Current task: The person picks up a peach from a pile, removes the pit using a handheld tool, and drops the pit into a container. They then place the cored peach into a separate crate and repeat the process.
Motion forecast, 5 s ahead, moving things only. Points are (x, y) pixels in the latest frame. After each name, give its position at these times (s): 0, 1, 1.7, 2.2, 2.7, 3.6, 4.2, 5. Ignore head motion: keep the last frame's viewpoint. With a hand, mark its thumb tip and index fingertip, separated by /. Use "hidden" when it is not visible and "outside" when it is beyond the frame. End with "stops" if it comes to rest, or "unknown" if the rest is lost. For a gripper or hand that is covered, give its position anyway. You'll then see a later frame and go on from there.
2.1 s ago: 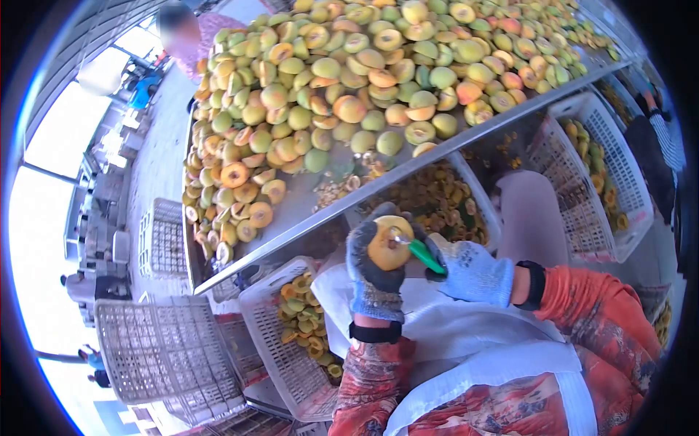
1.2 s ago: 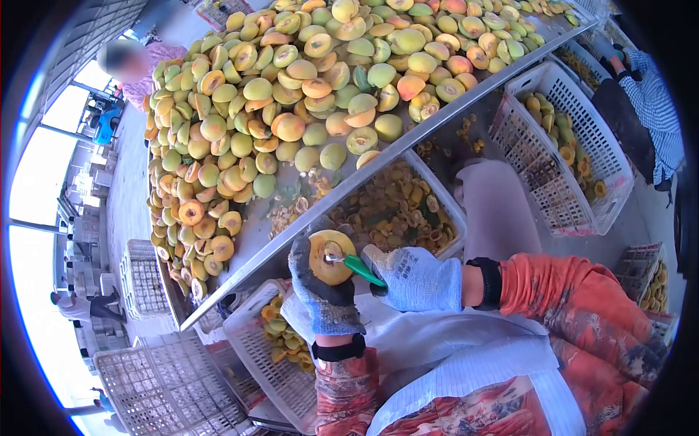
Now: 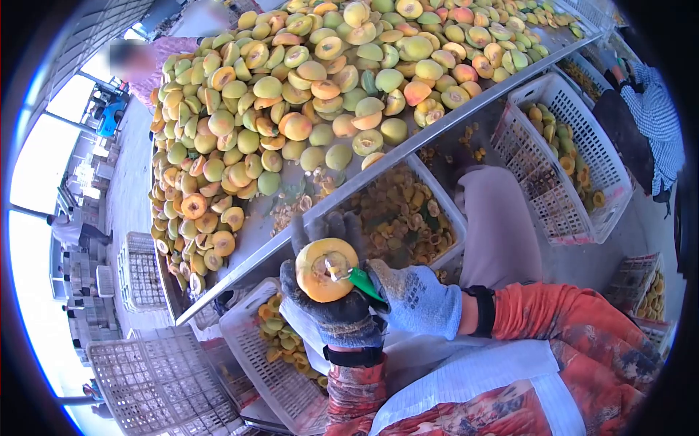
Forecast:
green-handled pitting tool: (359, 280) (381, 268) (383, 253) (391, 242) (386, 281) (395, 259) (404, 210) (384, 179)
large orange peach half: (327, 269) (331, 273) (352, 254) (353, 243) (362, 266) (362, 241) (339, 225) (353, 198)
left hand: (309, 257)/(307, 219) (313, 265)/(313, 235) (317, 240)/(350, 220) (320, 233)/(338, 214) (342, 264)/(336, 236) (341, 225)/(351, 216) (313, 208)/(322, 199) (339, 194)/(339, 182)
right hand: (384, 297)/(374, 263) (394, 301)/(374, 272) (395, 276)/(394, 241) (413, 257)/(405, 226) (396, 300)/(387, 275) (402, 293)/(406, 273) (401, 240)/(407, 210) (376, 203)/(363, 196)

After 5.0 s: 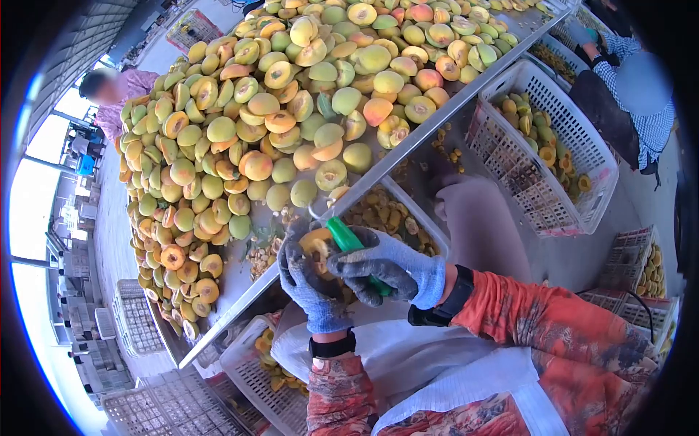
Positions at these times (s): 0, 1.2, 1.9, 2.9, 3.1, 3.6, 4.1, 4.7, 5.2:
green-handled pitting tool: (343, 237) (364, 246) (363, 280) (354, 301) (369, 272) (378, 251) (377, 258) (333, 318) (340, 323)
large orange peach half: (318, 250) (298, 272) (314, 276) (252, 353) (252, 395) hidden hidden hidden hidden
yellow-green peach half: (304, 193) (304, 193) (304, 193) (304, 193) (304, 193) (304, 193) (261, 238) (309, 312) (320, 299)
left hand: (302, 250)/(302, 233) (286, 267)/(295, 243) (302, 281)/(299, 260) (224, 360)/(225, 338) (238, 394)/(232, 383) (281, 223)/(267, 206) (270, 242)/(273, 221) (282, 303)/(300, 286) (296, 289)/(301, 273)
right hand: (336, 268)/(324, 256) (358, 276)/(362, 253) (365, 287)/(356, 269) (355, 317)/(352, 305) (375, 290)/(372, 279) (377, 273)/(377, 252) (378, 275)/(375, 242) (348, 333)/(340, 306) (345, 321)/(351, 346)

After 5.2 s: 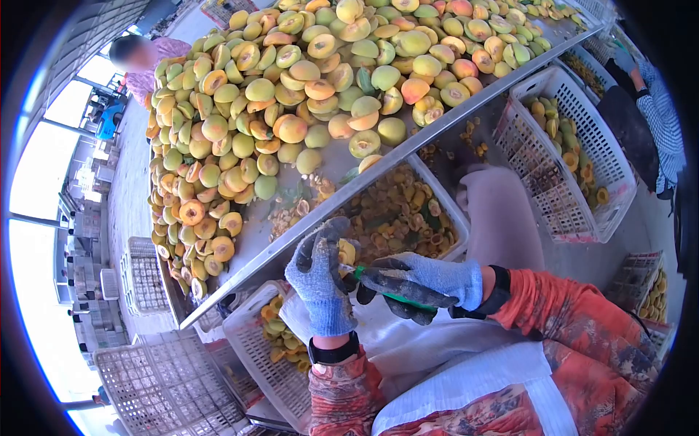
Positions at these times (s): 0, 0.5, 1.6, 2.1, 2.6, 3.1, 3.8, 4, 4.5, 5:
green-handled pitting tool: (366, 276) (392, 216) (391, 224) (426, 188) (390, 227) (340, 298) (403, 220) (414, 200) (403, 224) (353, 301)
yellow-green peach half: (345, 254) (336, 228) (279, 315) hidden hidden hidden hidden hidden hidden hidden
orange peach half: (369, 162) (369, 162) (369, 162) (374, 161) (300, 235) (321, 275) hidden hidden hidden hidden
green peach half: (364, 144) (364, 144) (364, 144) (364, 144) (364, 144) (364, 144) (364, 144) (364, 144) (271, 228) (329, 302)
left hand: (325, 239)/(330, 225) (313, 214)/(331, 193) (281, 316)/(278, 294) (369, 172)/(359, 152) (278, 226)/(298, 205) (315, 273)/(297, 257) (276, 247)/(271, 237) (356, 151)/(342, 140) (267, 213)/(275, 199) (301, 287)/(319, 271)
right hand: (372, 272)/(372, 303) (397, 227)/(387, 243) (391, 247)/(390, 214) (424, 206)/(423, 185) (396, 247)/(396, 221) (344, 305)/(354, 308) (404, 237)/(414, 222) (417, 218)/(421, 204) (405, 244)/(401, 218) (367, 319)/(372, 297)

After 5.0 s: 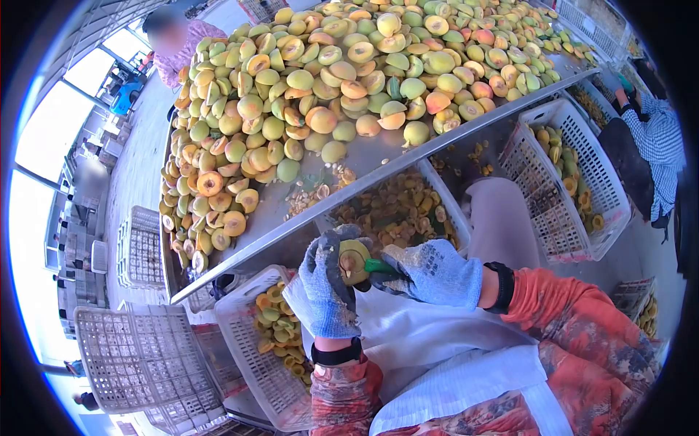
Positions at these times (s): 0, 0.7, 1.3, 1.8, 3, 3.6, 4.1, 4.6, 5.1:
green-handled pitting tool: (374, 265) (380, 247) (374, 255) (378, 252) (420, 193) (360, 227) (395, 222) (408, 204) (354, 218)
green peach half: (352, 262) (360, 238) (353, 251) (359, 246) hidden hidden hidden hidden hidden
yellow peach half: (334, 152) (334, 152) (334, 152) (334, 152) (333, 150) (335, 222) hidden hidden hidden
yellow-green peach half: (316, 142) (316, 142) (316, 142) (316, 142) (316, 142) (316, 142) (316, 142) (299, 150) (310, 213)
left hand: (330, 240)/(346, 232) (339, 227)/(347, 215) (332, 232)/(344, 216) (355, 233)/(348, 220) (341, 149)/(324, 138) (308, 198)/(325, 189) (264, 236)/(256, 225) (302, 154)/(286, 145) (284, 197)/(303, 183)
right hand: (386, 283)/(392, 263) (386, 260)/(389, 247) (383, 272)/(392, 255) (388, 263)/(390, 252) (428, 202)/(426, 185) (365, 250)/(373, 226) (402, 235)/(411, 222) (416, 215)/(416, 197) (365, 231)/(370, 207)

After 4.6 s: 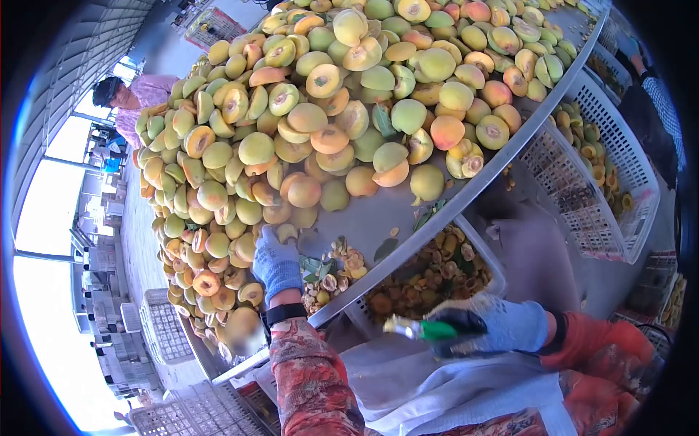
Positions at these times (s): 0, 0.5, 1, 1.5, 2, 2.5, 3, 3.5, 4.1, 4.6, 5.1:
green-handled pitting tool: (433, 329) (371, 380) (389, 367) (398, 369) (395, 399) (379, 370) (382, 413) (394, 402) (405, 364) (407, 382) (393, 347)
yellow-green peach half: (286, 232) (307, 395) (337, 411) (348, 385) (366, 420) (346, 401) (354, 410) (371, 397) (369, 381) (375, 370) (371, 373)
left hand: (290, 239)/(269, 233) (285, 360)/(300, 325) (329, 378)/(332, 352) (314, 349)/(340, 325) (329, 386)/(352, 359) (332, 370)/(332, 349) (336, 376)/(337, 355) (341, 359)/(362, 339) (324, 337)/(360, 312) (347, 337)/(363, 302) (333, 334)/(358, 303)
right hand: (444, 346)/(442, 315) (386, 390)/(387, 369) (411, 377)/(397, 354) (412, 384)/(416, 355) (405, 416)/(401, 391) (392, 389)/(396, 365) (387, 431)/(389, 420) (398, 417)/(403, 417) (406, 388)/(412, 373) (417, 400)/(410, 386) (422, 360)/(410, 343)

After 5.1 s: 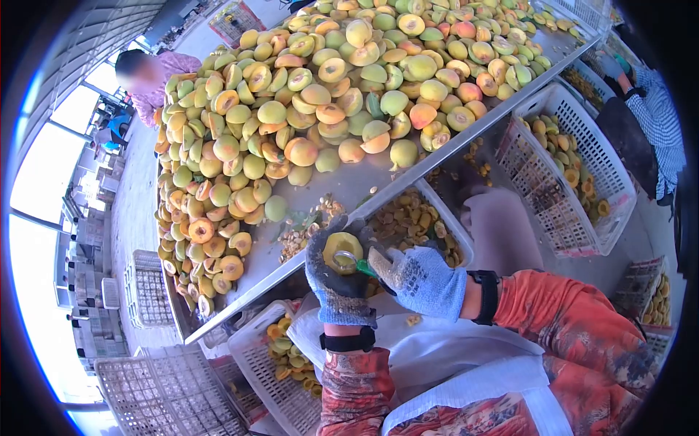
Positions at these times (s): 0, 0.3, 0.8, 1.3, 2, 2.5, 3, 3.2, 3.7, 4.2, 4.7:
green-handled pitting tool: (364, 266) (398, 248) (394, 237) (381, 259) (357, 299) (360, 304) (369, 318) (371, 316) (411, 267) (334, 191) (354, 193)
green peach half: (275, 208) (275, 208) (280, 201) (271, 243) (333, 297) (342, 298) (352, 297) (356, 298) (284, 335) hidden hidden
pile of pit scraps and leaves: (308, 226) (308, 226) (308, 226) (308, 226) (308, 226) (308, 226) (308, 226) (308, 226) (308, 226) (314, 224) (326, 235)
left hand: (314, 235)/(337, 219) (276, 303)/(274, 294) (289, 202)/(271, 193) (290, 251)/(268, 226) (297, 291)/(312, 260) (323, 295)/(319, 272) (329, 285)/(336, 268) (330, 273)/(345, 262) (265, 318)/(276, 307) (285, 238)/(273, 231) (273, 254)/(269, 237)
right hand: (390, 285)/(378, 260) (403, 268)/(406, 246) (403, 255)/(397, 232) (388, 281)/(386, 255) (364, 326)/(372, 298) (367, 326)/(376, 320) (375, 352)/(371, 327) (379, 350)/(369, 329) (425, 280)/(427, 256) (351, 203)/(343, 185) (364, 219)/(356, 193)

